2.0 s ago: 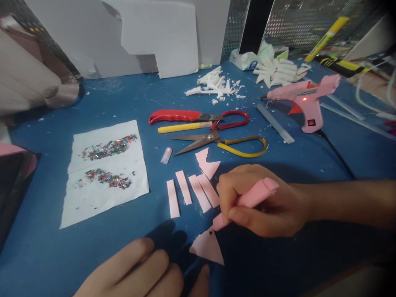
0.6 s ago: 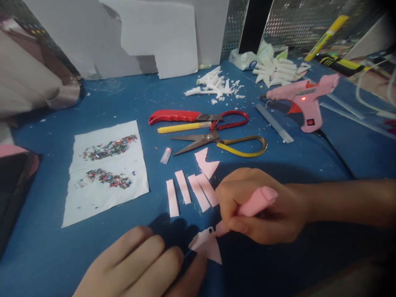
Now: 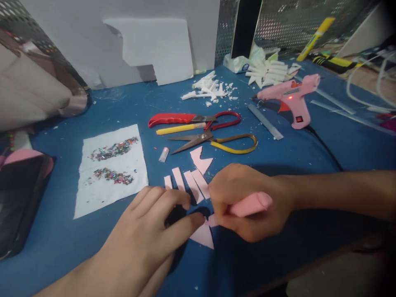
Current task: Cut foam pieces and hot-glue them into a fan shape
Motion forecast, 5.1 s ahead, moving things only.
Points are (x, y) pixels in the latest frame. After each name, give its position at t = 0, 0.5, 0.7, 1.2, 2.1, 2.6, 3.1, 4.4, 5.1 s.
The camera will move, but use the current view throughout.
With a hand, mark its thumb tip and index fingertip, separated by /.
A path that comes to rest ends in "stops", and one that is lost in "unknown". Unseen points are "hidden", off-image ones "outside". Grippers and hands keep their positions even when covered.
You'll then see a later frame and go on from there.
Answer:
pink highlighter: (243, 208) (255, 221) (256, 221) (258, 217) (257, 219) (256, 220) (256, 214) (255, 209) (254, 208)
right hand: (221, 223)/(233, 223) (228, 227)/(252, 221) (228, 225)/(250, 223) (227, 222)/(249, 218) (227, 223)/(244, 225) (227, 222)/(248, 222) (226, 220)/(247, 217) (225, 212)/(244, 212) (227, 216)/(246, 212)

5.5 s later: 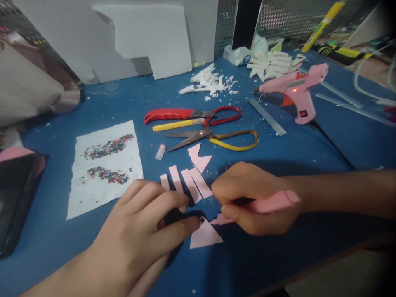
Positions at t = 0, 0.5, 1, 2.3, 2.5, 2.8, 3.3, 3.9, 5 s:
pink foam triangle with a black dot: (205, 235) (204, 233) (200, 234) (197, 221) (197, 222) (196, 222) (197, 222) (197, 222) (197, 227)
left hand: (168, 235)/(201, 225) (197, 244)/(190, 212) (193, 240)/(187, 212) (194, 260)/(204, 233) (193, 263)/(204, 232) (194, 263)/(205, 233) (194, 261)/(205, 231) (193, 259)/(205, 232) (189, 256)/(182, 219)
right hand: (225, 212)/(244, 210) (224, 218)/(243, 214) (219, 214)/(237, 210) (221, 217)/(242, 208) (222, 217)/(243, 210) (222, 220)/(243, 211) (224, 216)/(245, 207) (225, 215)/(246, 206) (220, 220)/(240, 211)

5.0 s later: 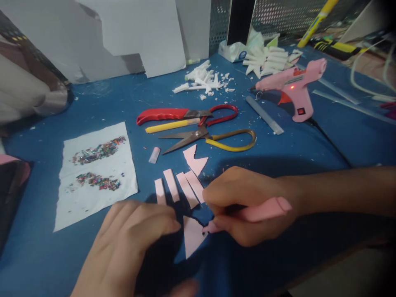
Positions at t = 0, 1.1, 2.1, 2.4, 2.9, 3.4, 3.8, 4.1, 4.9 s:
pink highlighter: (250, 215) (250, 225) (249, 217) (251, 223) (251, 223) (251, 227) (260, 241) stops
left hand: (184, 269)/(177, 228) (191, 258)/(178, 212) (193, 260)/(179, 214) (192, 258)/(179, 213) (190, 255)/(179, 213) (192, 256)/(178, 213) (192, 257)/(178, 213) (192, 256)/(178, 214) (190, 250)/(177, 212)
right hand: (217, 228)/(237, 218) (219, 238)/(239, 228) (215, 230)/(236, 221) (215, 232)/(236, 226) (217, 234)/(236, 226) (221, 229)/(240, 231) (228, 245)/(248, 246) (229, 246)/(246, 247) (227, 244)/(246, 244)

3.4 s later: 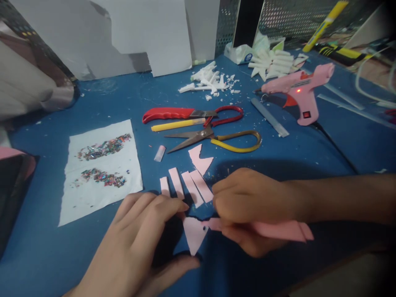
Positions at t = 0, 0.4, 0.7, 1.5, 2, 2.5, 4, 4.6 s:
pink highlighter: (259, 228) (268, 241) (265, 238) (266, 241) (265, 241) (270, 246) (260, 230) (260, 234)
left hand: (198, 255)/(184, 211) (198, 256)/(184, 211) (198, 254)/(184, 212) (195, 249)/(183, 210) (195, 248)/(183, 209) (195, 247)/(183, 209) (190, 239)/(183, 206) (190, 243)/(184, 209)
right hand: (228, 229)/(247, 231) (235, 244)/(256, 245) (236, 245)/(254, 247) (233, 243)/(253, 244) (235, 238)/(254, 244) (235, 234)/(256, 241) (227, 222)/(243, 233) (227, 226)/(245, 235)

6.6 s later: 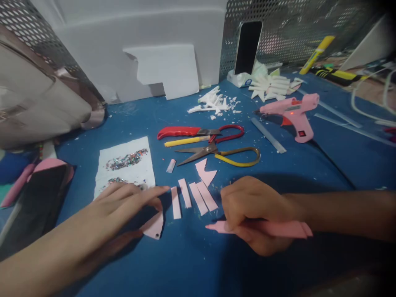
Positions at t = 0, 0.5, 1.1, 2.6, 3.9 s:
pink highlighter: (260, 229) (262, 228) (262, 231) (246, 214) outside
pink foam triangle with a black dot: (153, 226) (154, 222) (155, 227) (156, 214) (156, 214)
translucent highlighter cap: (171, 166) (171, 166) (171, 166) (179, 196) (225, 283)
left hand: (137, 212)/(163, 190) (152, 245)/(140, 198) (143, 233)/(145, 192) (182, 198)/(184, 196) outside/(223, 281)
right hand: (238, 228)/(244, 236) (238, 229)/(245, 235) (238, 230)/(248, 238) (232, 236)/(224, 215) outside

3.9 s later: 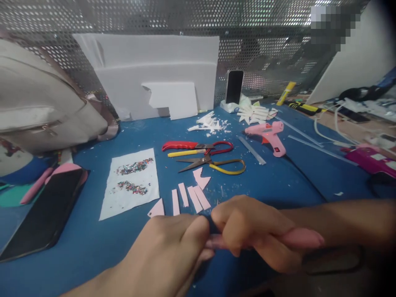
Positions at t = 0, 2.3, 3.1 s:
pink highlighter: (266, 240) (185, 158) (185, 158)
translucent highlighter cap: (212, 242) (175, 158) (175, 158)
left hand: (210, 247)/(211, 248) (133, 200)/(147, 198) (151, 203)/(154, 182)

